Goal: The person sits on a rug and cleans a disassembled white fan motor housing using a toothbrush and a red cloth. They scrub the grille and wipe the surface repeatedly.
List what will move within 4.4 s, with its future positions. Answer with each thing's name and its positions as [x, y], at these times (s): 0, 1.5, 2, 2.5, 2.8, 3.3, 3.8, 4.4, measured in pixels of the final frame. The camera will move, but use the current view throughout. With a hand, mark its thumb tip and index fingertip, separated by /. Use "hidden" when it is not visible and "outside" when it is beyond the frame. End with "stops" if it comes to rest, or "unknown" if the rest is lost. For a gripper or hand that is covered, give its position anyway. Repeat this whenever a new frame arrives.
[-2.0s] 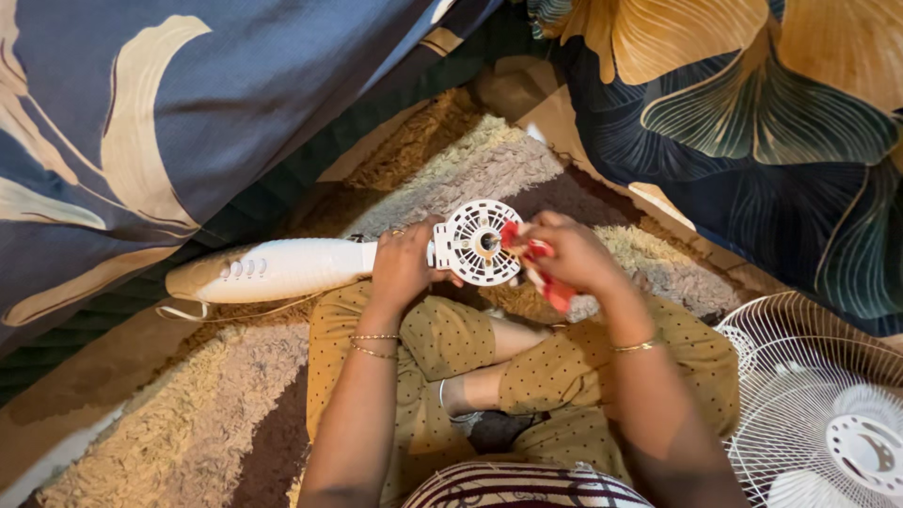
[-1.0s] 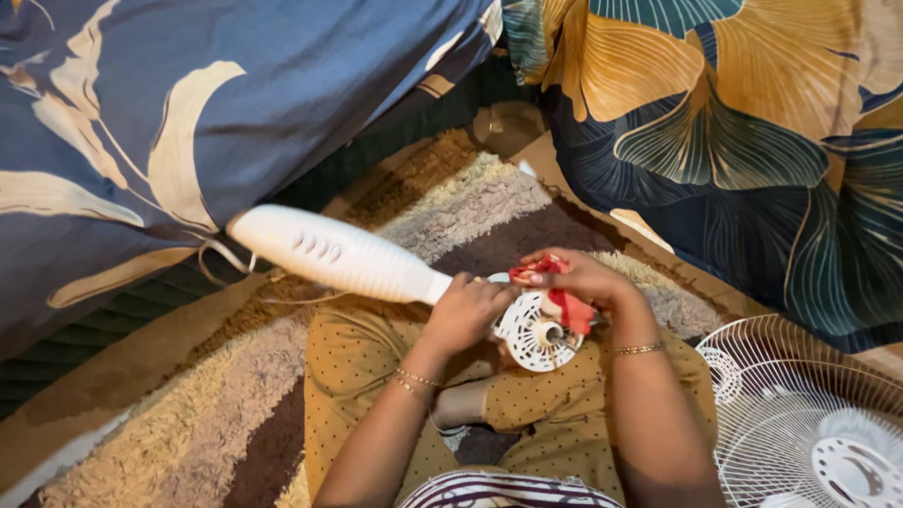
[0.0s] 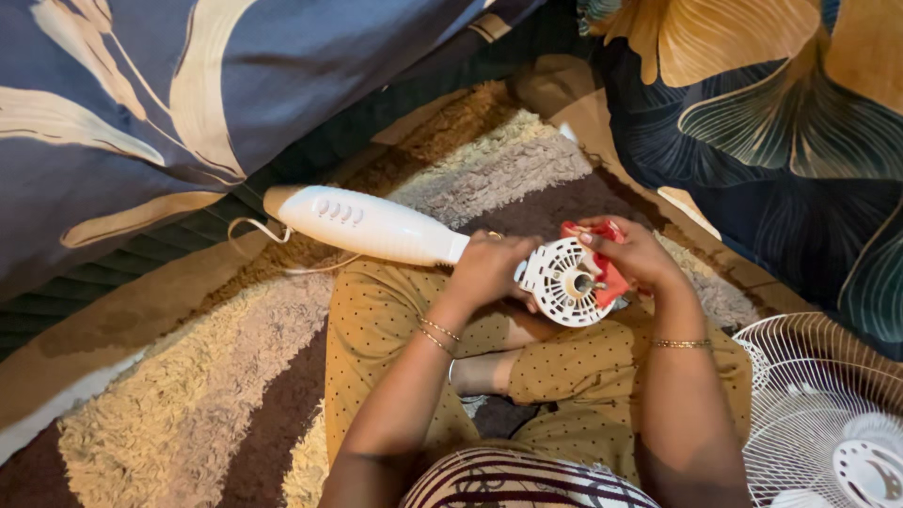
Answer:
white fan motor housing with stand column: [451, 248] [452, 243] [461, 249] [474, 230] [470, 219] [469, 222] [469, 233] [518, 222]
red and white cloth: [602, 262] [644, 246] [646, 245] [648, 255] [627, 272] [594, 299] stops
pink and purple toothbrush: hidden hidden hidden hidden [607, 217] [655, 247] [597, 366] [581, 387]
left hand: [533, 305]/[539, 241] [472, 270]/[454, 226] [475, 282]/[478, 236] [486, 253]/[499, 236] [486, 264]/[507, 225] [489, 256]/[461, 225] [479, 268]/[433, 226] [509, 254]/[477, 197]
right hand: [581, 236]/[578, 230] [589, 261]/[591, 245] [589, 252]/[591, 249] [592, 267]/[588, 259] [602, 239]/[611, 221] [657, 241]/[638, 248] [550, 384]/[556, 354] [555, 388]/[558, 381]

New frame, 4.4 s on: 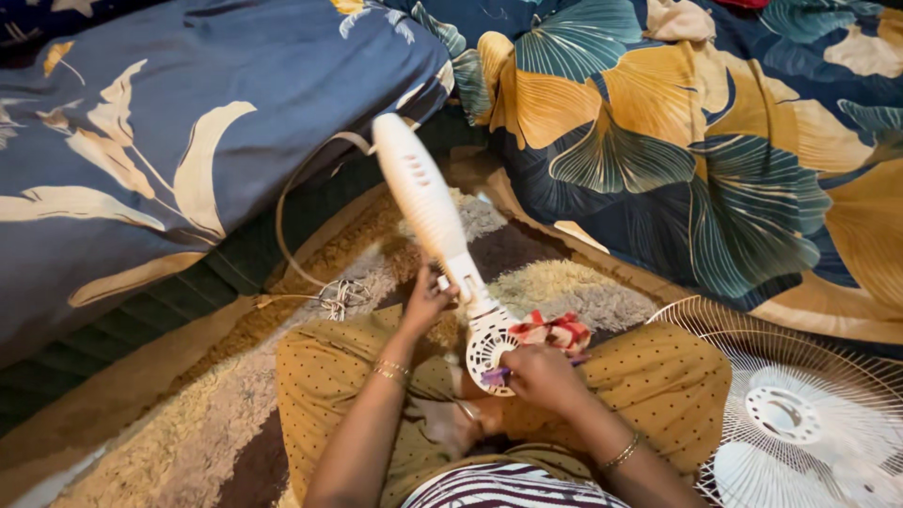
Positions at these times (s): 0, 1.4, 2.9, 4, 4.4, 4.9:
white fan motor housing with stand column: [454, 255] [475, 238] [466, 212] stops
pink and purple toothbrush: [531, 368] [499, 311] [571, 255] [503, 283] [502, 288] [527, 265]
left hand: [455, 289]/[422, 253] [460, 266]/[472, 269] [458, 276]/[448, 260] [465, 275]/[471, 278] [462, 278]/[465, 280] [493, 301]/[455, 255]
right hand: [511, 376]/[512, 368] [489, 310]/[482, 297] [568, 252]/[572, 255] [507, 291]/[491, 271] [505, 298]/[501, 287] [533, 274]/[535, 272]

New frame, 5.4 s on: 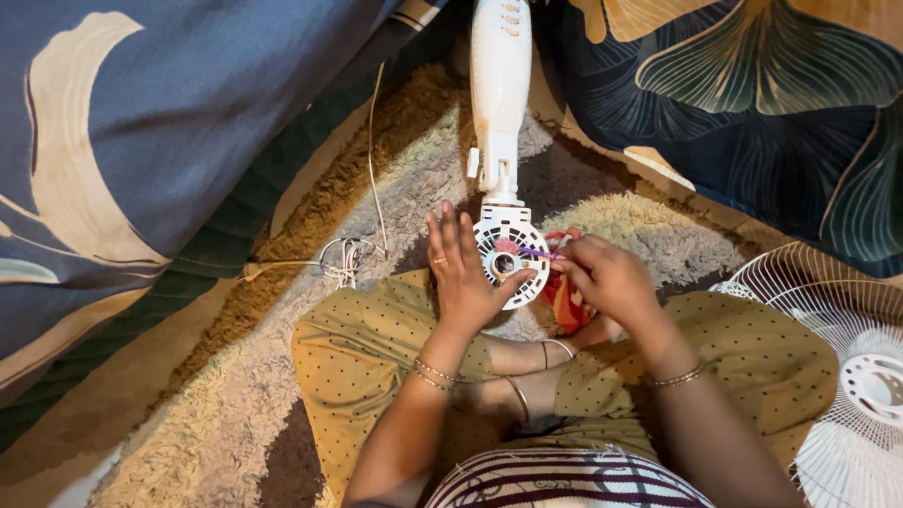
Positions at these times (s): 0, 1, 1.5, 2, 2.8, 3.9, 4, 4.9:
white fan motor housing with stand column: [501, 143] [501, 143] [501, 143] [496, 149] [519, 174] [508, 192] [507, 195] [511, 171]
pink and purple toothbrush: [553, 258] [577, 270] [570, 280] [568, 276] [511, 240] [518, 258] [516, 260] [522, 276]
left hand: [532, 274]/[459, 215] [532, 270]/[477, 210] [535, 298]/[491, 213] [535, 290]/[489, 209] [596, 445]/[592, 404] [539, 321]/[533, 307] [525, 318]/[523, 296] [498, 337]/[479, 328]
right hand: [560, 261]/[571, 254] [589, 278]/[590, 272] [581, 287]/[585, 280] [578, 284]/[583, 272] [521, 260]/[525, 253] [532, 279]/[530, 269] [533, 278]/[528, 268] [535, 280]/[524, 251]

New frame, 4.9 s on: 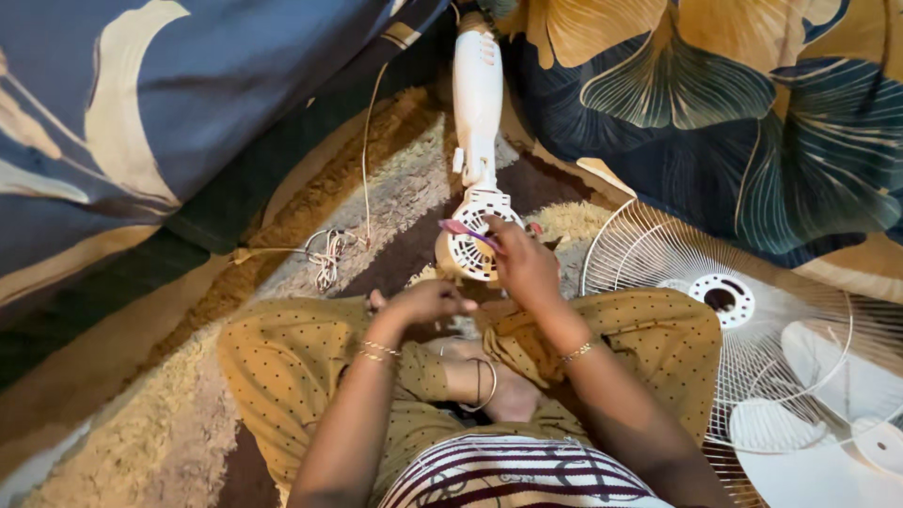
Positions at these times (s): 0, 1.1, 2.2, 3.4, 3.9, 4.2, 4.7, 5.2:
white fan motor housing with stand column: [478, 152] [461, 140] stops
pink and purple toothbrush: [488, 241] [513, 241] [513, 250] [502, 234] [502, 236] [512, 235] [533, 191] [446, 166]
left hand: [471, 309]/[455, 309] [481, 248]/[449, 203] [483, 250]/[457, 208] [478, 244]/[424, 204] [478, 245]/[425, 204] [478, 252]/[422, 202] [551, 316]/[528, 292] [535, 316]/[543, 285]
right hand: [499, 247]/[489, 217] [521, 242]/[525, 235] [521, 253]/[529, 248] [508, 236]/[517, 232] [508, 239]/[513, 234] [516, 238]/[517, 237] [529, 203]/[531, 192] [450, 182]/[452, 166]

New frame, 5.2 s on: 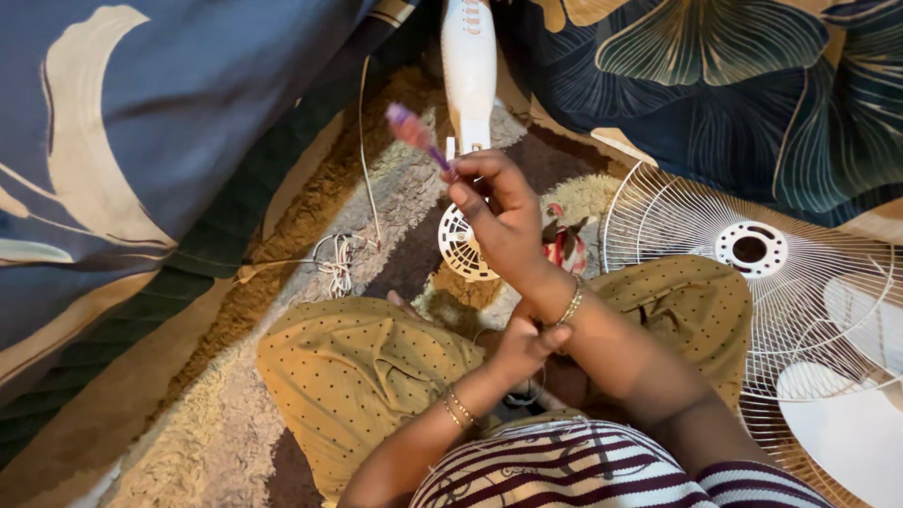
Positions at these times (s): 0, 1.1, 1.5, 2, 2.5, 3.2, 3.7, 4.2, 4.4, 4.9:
white fan motor housing with stand column: [473, 130] [473, 130] [455, 126] [459, 126] [459, 125] [459, 125] [464, 124] stops
pink and purple toothbrush: [450, 172] [373, 228] [421, 266] [416, 265] [402, 259] [408, 261] [411, 262] [410, 264] [410, 262] [411, 271]
left hand: [566, 331]/[569, 284] [383, 232]/[379, 206] [437, 263]/[455, 222] [432, 266]/[465, 224] [415, 260]/[455, 230] [421, 264]/[454, 226] [427, 258]/[465, 226] [433, 263]/[466, 232] [422, 258]/[464, 224] [424, 267]/[464, 230]
right hand: [456, 192]/[458, 171] [464, 253]/[481, 196] [470, 252]/[470, 207] [471, 251]/[473, 208] [476, 251]/[479, 210] [477, 251]/[481, 211] stops

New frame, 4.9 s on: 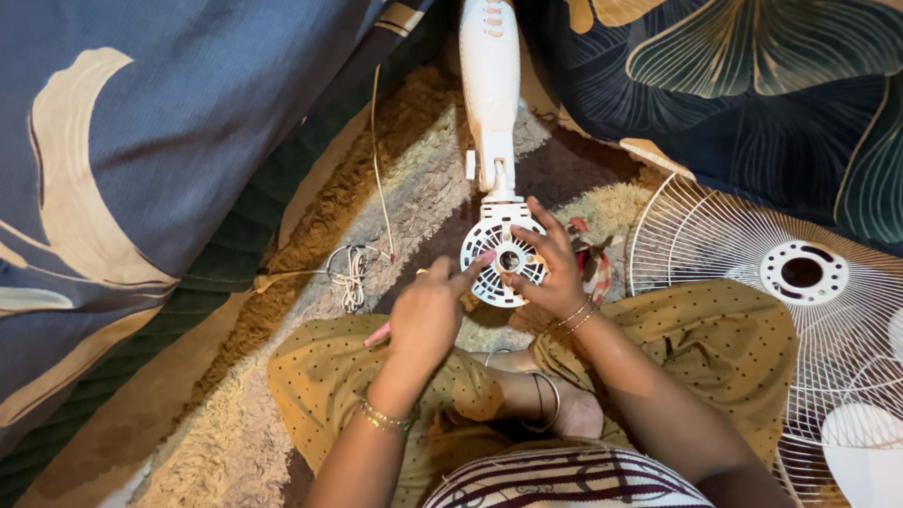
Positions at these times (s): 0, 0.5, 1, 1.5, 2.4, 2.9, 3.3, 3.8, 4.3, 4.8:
pink and purple toothbrush: [433, 298] [441, 295] [440, 287] [433, 291] [426, 295] [425, 306] [424, 305] [435, 308] [434, 312] [435, 319]
left hand: [447, 292]/[489, 255] [460, 292]/[493, 249] [453, 282]/[487, 247] [446, 286]/[478, 246] [444, 275]/[467, 240] [445, 299]/[474, 272] [441, 309]/[489, 284] [454, 305]/[495, 275] [452, 308]/[491, 275] [452, 316]/[485, 272]

